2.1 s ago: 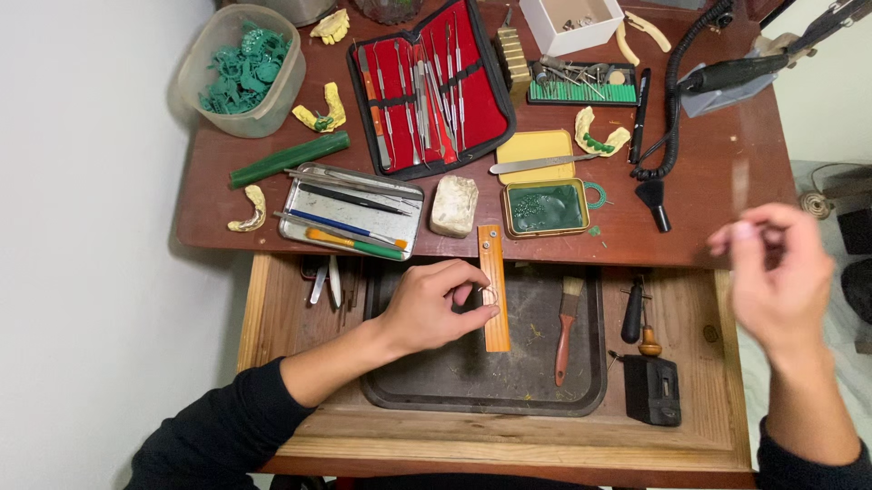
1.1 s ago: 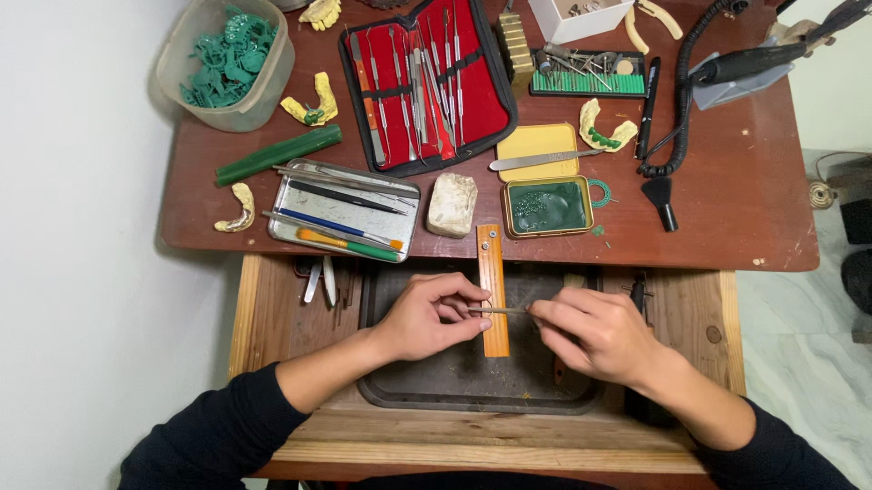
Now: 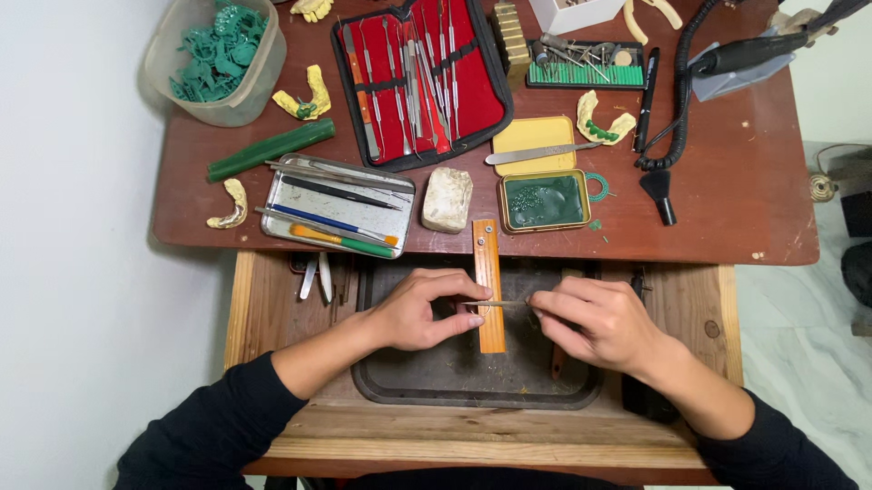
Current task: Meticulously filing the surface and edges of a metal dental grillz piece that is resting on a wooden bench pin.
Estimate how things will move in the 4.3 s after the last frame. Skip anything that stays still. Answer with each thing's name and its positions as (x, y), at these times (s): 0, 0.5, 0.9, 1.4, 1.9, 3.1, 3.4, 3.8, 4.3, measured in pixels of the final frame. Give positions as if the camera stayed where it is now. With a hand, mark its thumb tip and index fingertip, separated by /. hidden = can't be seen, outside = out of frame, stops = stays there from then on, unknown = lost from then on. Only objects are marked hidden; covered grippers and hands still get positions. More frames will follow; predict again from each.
right hand: (539, 308)/(532, 309) (543, 309)/(535, 307) (551, 308)/(543, 308) (550, 309)/(542, 309) (552, 309)/(544, 309) (551, 310)/(544, 308) (548, 308)/(543, 308) (553, 313)/(546, 313) (555, 318)/(549, 314)

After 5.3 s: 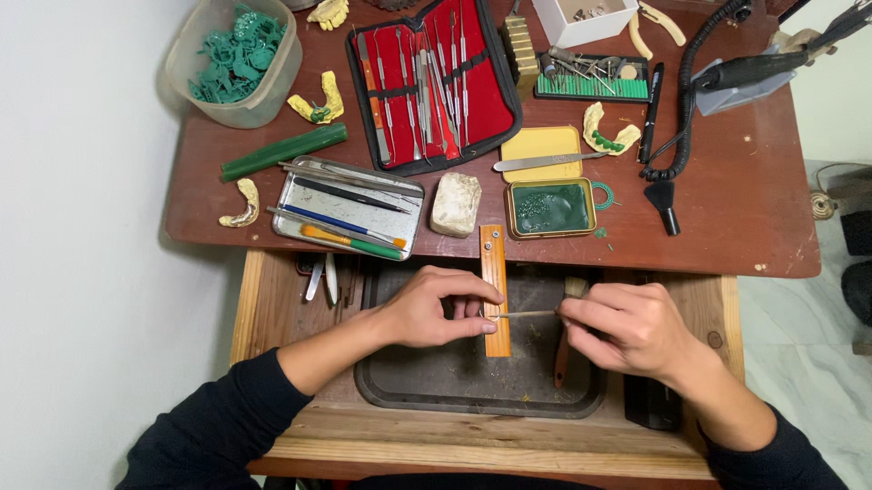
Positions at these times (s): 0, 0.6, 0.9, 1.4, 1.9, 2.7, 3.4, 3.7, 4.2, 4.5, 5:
slim metal needle file: (541, 313) (532, 311) (529, 313) (521, 316) (520, 311) (521, 308) (534, 308) (533, 311) (529, 310) stops
right hand: (567, 315)/(560, 315) (558, 318)/(551, 316) (554, 322)/(549, 319) (548, 329)/(542, 327) (544, 322)/(541, 322) (545, 309)/(539, 311) (559, 310)/(556, 310) (554, 311)/(548, 312) (553, 314)/(548, 314) (547, 317)/(539, 315) (544, 318)/(540, 318)

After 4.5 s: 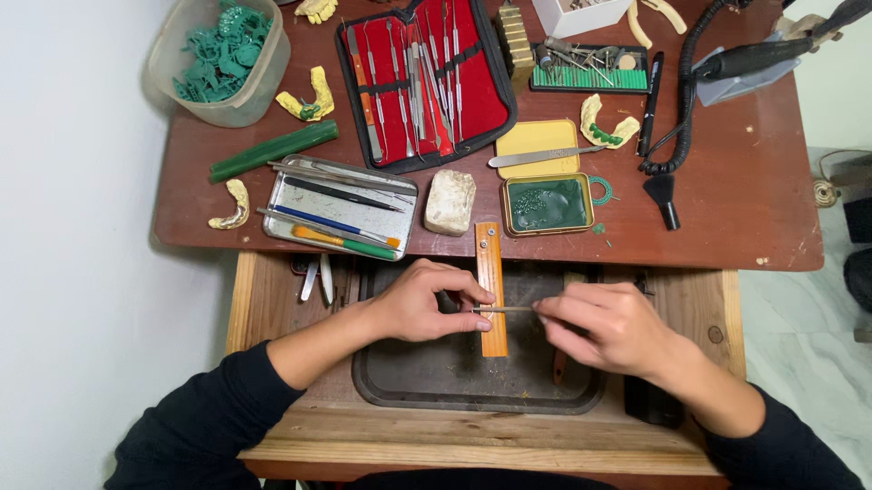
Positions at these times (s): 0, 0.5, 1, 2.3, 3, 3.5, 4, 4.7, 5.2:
slim metal needle file: (520, 309) (519, 310) (530, 308) (545, 303) (547, 304) (519, 315) stops
left hand: (491, 328)/(489, 305) (489, 327)/(489, 306) (490, 326)/(494, 304) (468, 297)/(485, 308) (494, 334)/(493, 304) (495, 326)/(503, 266) (494, 326)/(504, 265) stops
right hand: (544, 316)/(535, 313) (541, 317)/(537, 316) (557, 312)/(552, 312) (571, 300)/(566, 304) (572, 301)/(568, 305) (545, 318)/(539, 318) (540, 317)/(532, 317) (547, 321)/(544, 318) (550, 324)/(545, 319)

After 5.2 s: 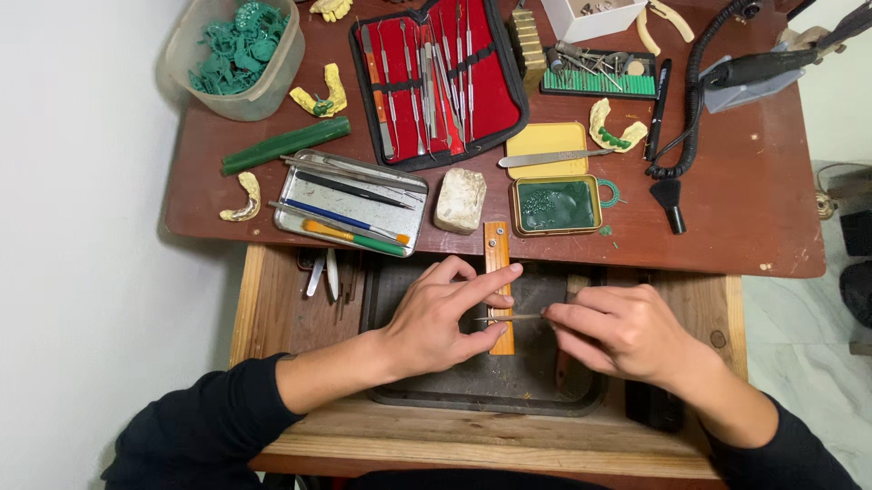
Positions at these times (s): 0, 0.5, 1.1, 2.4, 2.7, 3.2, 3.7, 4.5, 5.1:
right hand: (559, 324)/(554, 319) (553, 318)/(542, 316) (563, 318)/(553, 316) (552, 326)/(537, 314) (558, 326)/(539, 316) (549, 325)/(530, 311) (552, 318)/(539, 314) (546, 318)/(535, 314) (542, 319)/(530, 315)

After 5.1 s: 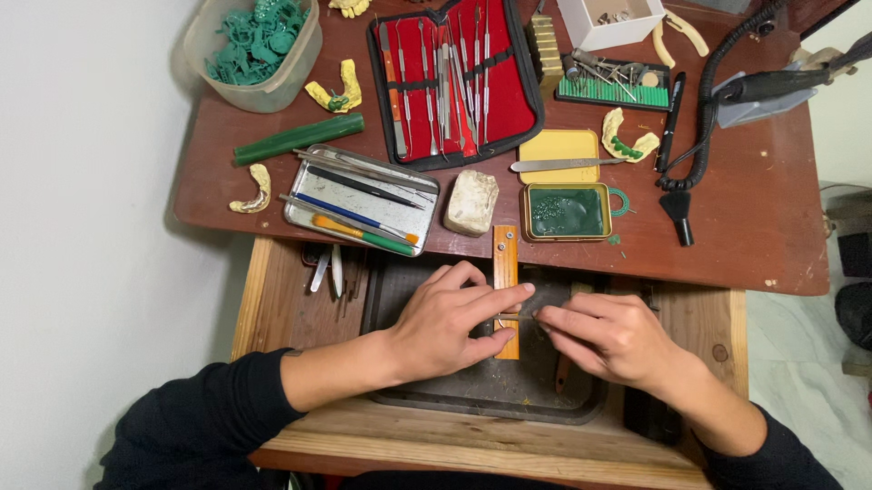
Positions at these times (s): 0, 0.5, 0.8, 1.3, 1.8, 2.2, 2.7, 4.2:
slim metal needle file: (520, 317) (524, 315) (567, 313) (566, 313) (545, 324) (526, 322) (528, 327) (517, 324)
left hand: (509, 330)/(532, 287) (509, 330)/(529, 286) (507, 333)/(524, 273) (504, 321)/(508, 317) (497, 323)/(505, 318) (491, 319)/(503, 317) stops
right hand: (550, 325)/(538, 320) (555, 323)/(545, 319) (593, 315)/(589, 308) (591, 314)/(590, 308) (571, 321)/(566, 321) (554, 321)/(546, 321) (557, 328)/(549, 327) (548, 326)/(537, 326)

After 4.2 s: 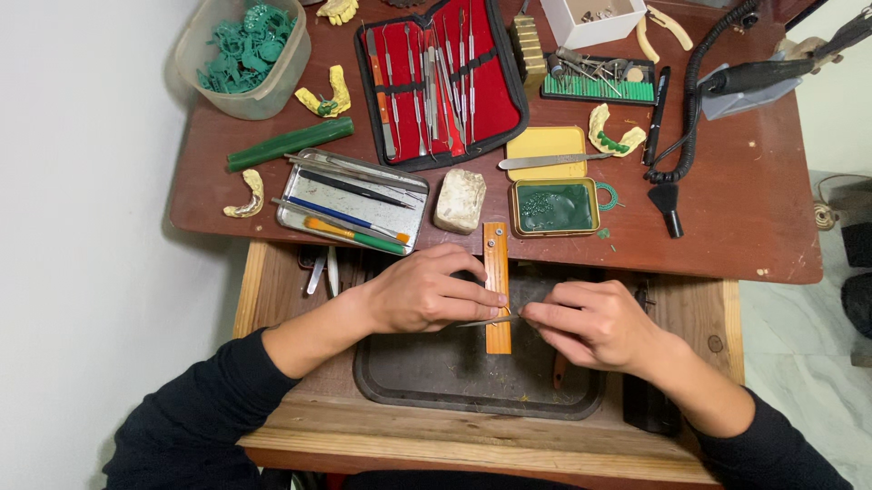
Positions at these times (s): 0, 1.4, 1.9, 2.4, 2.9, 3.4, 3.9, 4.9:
slim metal needle file: (507, 318) (534, 314) (510, 318) (504, 320) (509, 320) (513, 320) (515, 321) (519, 314)
left hand: (479, 311)/(492, 314) (480, 309)/(491, 314) (483, 312)/(492, 314) (480, 314)/(492, 314) (478, 315)/(492, 315) (477, 316)/(491, 314) (477, 316)/(491, 316) (489, 326)/(486, 320)
right hand: (537, 319)/(527, 319) (563, 311)/(555, 313) (540, 315)/(530, 317) (533, 319)/(523, 319) (535, 318)/(525, 318) (537, 318)/(532, 318) (543, 318)/(533, 318) (543, 311)/(537, 313)

